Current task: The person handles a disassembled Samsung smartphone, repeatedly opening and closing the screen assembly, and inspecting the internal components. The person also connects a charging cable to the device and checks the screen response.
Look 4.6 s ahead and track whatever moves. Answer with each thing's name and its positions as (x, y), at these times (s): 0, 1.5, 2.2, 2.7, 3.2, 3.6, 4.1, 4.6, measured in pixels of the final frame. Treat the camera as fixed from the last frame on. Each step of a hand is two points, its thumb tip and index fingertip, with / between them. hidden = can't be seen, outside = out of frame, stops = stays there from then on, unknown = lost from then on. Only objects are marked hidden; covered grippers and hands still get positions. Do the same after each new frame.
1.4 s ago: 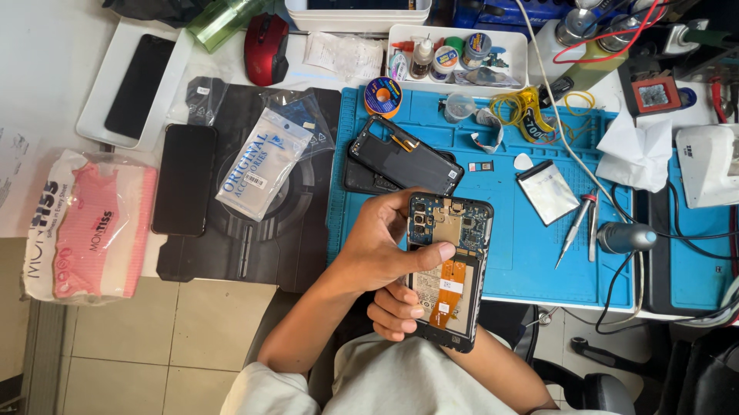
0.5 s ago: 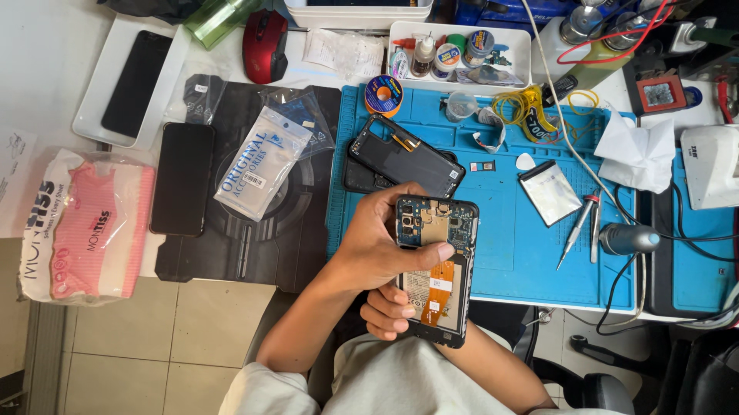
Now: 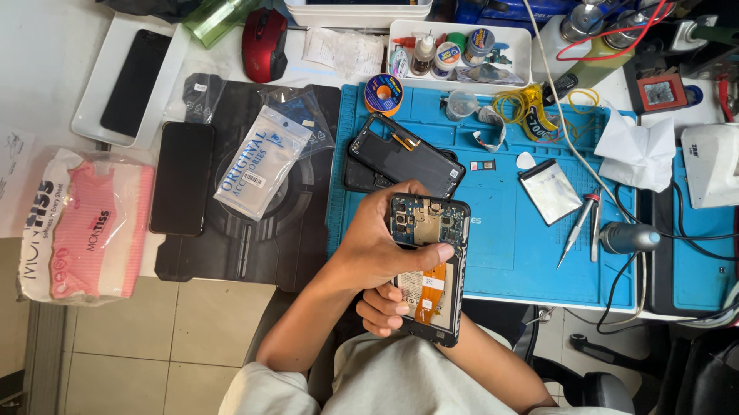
disassembled Samsung smartphone: (427, 267) (449, 240) (460, 166) (484, 134) (491, 120) (484, 125) (468, 122) (457, 145)
left hand: (447, 253)/(429, 227) (431, 212)/(437, 166) (413, 178)/(426, 168) (449, 178)/(455, 166) (463, 149)/(443, 154) (456, 151)/(437, 154) (489, 179)/(450, 99) (474, 193)/(461, 106)
right hand: (418, 269)/(405, 299) (442, 258)/(426, 250) (469, 207)/(473, 195) (501, 173)/(498, 165) (501, 157)/(503, 148) (493, 163)/(494, 153) (477, 166)/(497, 156) (467, 190)/(483, 171)

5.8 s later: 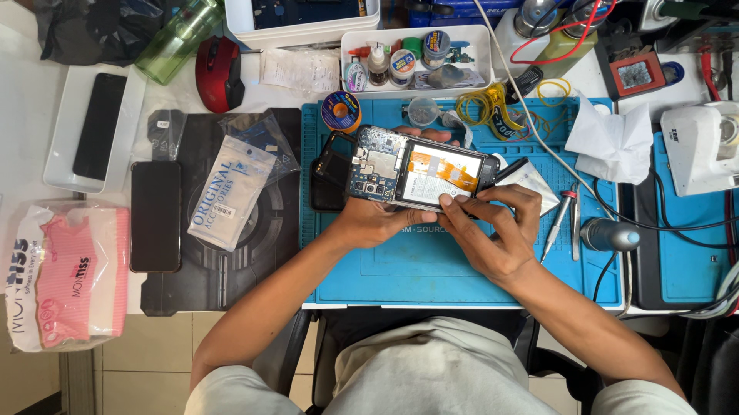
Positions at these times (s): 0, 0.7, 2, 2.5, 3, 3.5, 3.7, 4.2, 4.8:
disassembled Samsung smartphone: (421, 171) (419, 168) (419, 169) (419, 169) (419, 170) (418, 169) (418, 171) (436, 179) (468, 225)
left hand: (435, 219)/(421, 131) (435, 216)/(421, 129) (436, 216)/(421, 130) (435, 216)/(419, 130) (436, 217)/(420, 132) (437, 218)/(420, 132) (437, 216)/(415, 134) (429, 202)/(416, 150) (426, 198)/(431, 189)
right hand: (437, 216)/(442, 197) (438, 212)/(444, 202) (438, 209)/(449, 202) (438, 208)/(449, 201) (437, 208)/(453, 201) (438, 208)/(451, 202) (440, 207)/(450, 199) (475, 182)/(474, 180) (473, 193)/(498, 193)

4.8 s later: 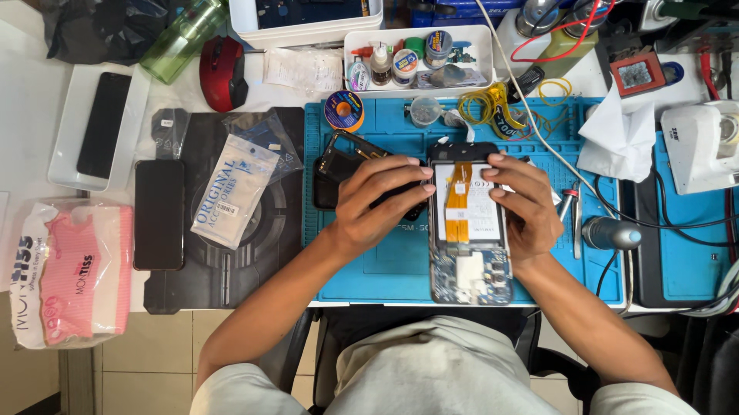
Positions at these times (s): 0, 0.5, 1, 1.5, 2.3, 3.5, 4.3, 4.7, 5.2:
disassembled Samsung smartphone: (468, 222) (461, 223) (461, 221) (460, 220) (473, 222) (331, 230) (367, 164) (385, 160) (399, 159)
right hand: (472, 190)/(497, 190) (460, 200)/(488, 194) (460, 197)/(487, 192) (461, 195)/(485, 191) (463, 217)/(483, 197) (364, 248)/(355, 235) (394, 190)/(389, 176) (408, 190)/(407, 176) (417, 189)/(415, 175)

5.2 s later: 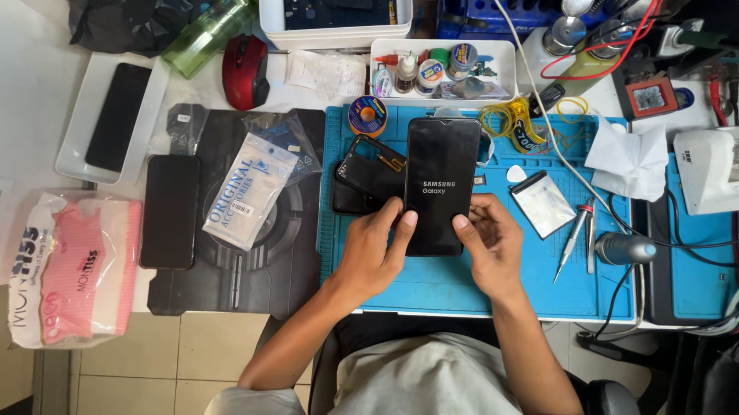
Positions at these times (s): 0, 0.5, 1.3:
disassembled Samsung smartphone: (440, 186) (439, 182) (397, 204)
left hand: (414, 214)/(401, 228) (423, 228)/(400, 189) (404, 247)/(420, 183)
right hand: (456, 218)/(454, 203) (456, 215)/(458, 198) (402, 257)/(410, 241)

